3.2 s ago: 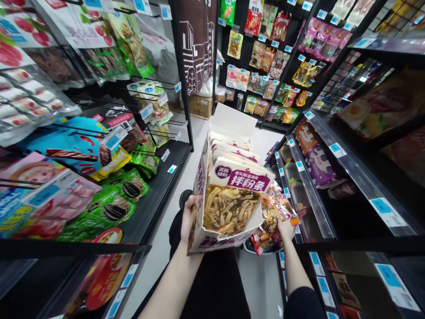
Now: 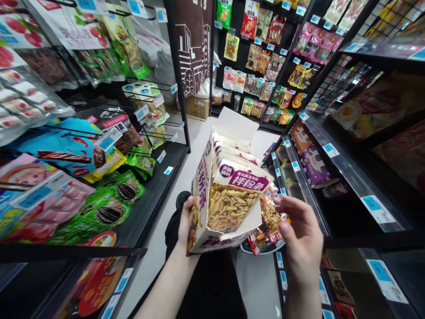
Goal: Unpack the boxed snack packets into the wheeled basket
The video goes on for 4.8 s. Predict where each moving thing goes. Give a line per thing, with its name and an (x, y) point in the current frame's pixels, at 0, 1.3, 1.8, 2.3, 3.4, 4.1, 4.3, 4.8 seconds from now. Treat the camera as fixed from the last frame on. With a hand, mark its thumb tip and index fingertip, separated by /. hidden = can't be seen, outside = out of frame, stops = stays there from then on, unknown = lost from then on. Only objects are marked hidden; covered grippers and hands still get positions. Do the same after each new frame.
white and purple noodle snack box: (226, 193) (227, 192) (229, 190) (229, 192) (233, 199) (234, 200) (233, 202) (230, 196)
purple-topped noodle packet: hidden (239, 194) (241, 194) (241, 195) (255, 207) (258, 213) (298, 251) (307, 242)
purple-topped noodle packet: hidden hidden hidden hidden hidden hidden (259, 201) (249, 203)
left hand: (198, 198)/(209, 191) (198, 197)/(202, 198) (200, 197)/(211, 185) (199, 199)/(212, 186) (204, 205)/(221, 199) (204, 205)/(222, 200) (206, 206)/(223, 202) (201, 205)/(221, 186)
right hand: (281, 217)/(283, 199) (255, 222)/(254, 220) unknown

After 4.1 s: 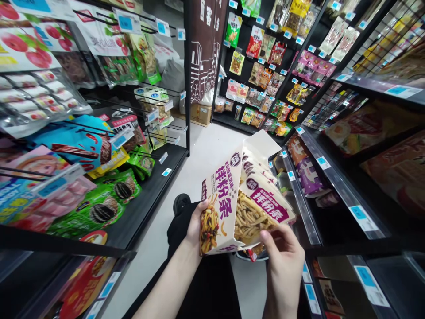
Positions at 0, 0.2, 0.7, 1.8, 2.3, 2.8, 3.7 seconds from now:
white and purple noodle snack box: (238, 200) (238, 202) (236, 196) (224, 189) (227, 190) (231, 192) (236, 200)
purple-topped noodle packet: (260, 212) (295, 244) (301, 246) hidden hidden hidden hidden
purple-topped noodle packet: hidden (261, 202) (252, 203) (227, 190) (233, 192) (242, 194) (258, 214)
left hand: (212, 203)/(227, 200) (213, 204)/(228, 202) (210, 203)/(228, 187) (196, 196)/(214, 188) unknown
right hand: (262, 229)/(266, 229) (308, 236)/(301, 236) (304, 227)/(292, 224) (239, 243)/(238, 238) (242, 241)/(243, 240) (270, 226)/(272, 218) (257, 228)/(262, 232)

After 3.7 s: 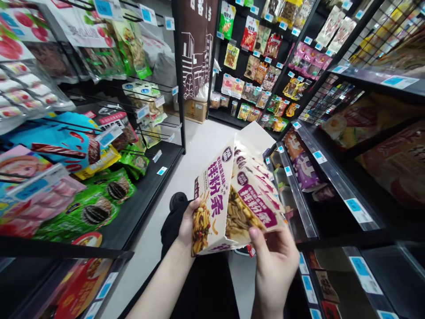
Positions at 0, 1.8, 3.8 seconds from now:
purple-topped noodle packet: hidden (251, 197) (248, 187)
right hand: (251, 225)/(256, 229) (272, 211)/(269, 205) (272, 212)/(270, 206)

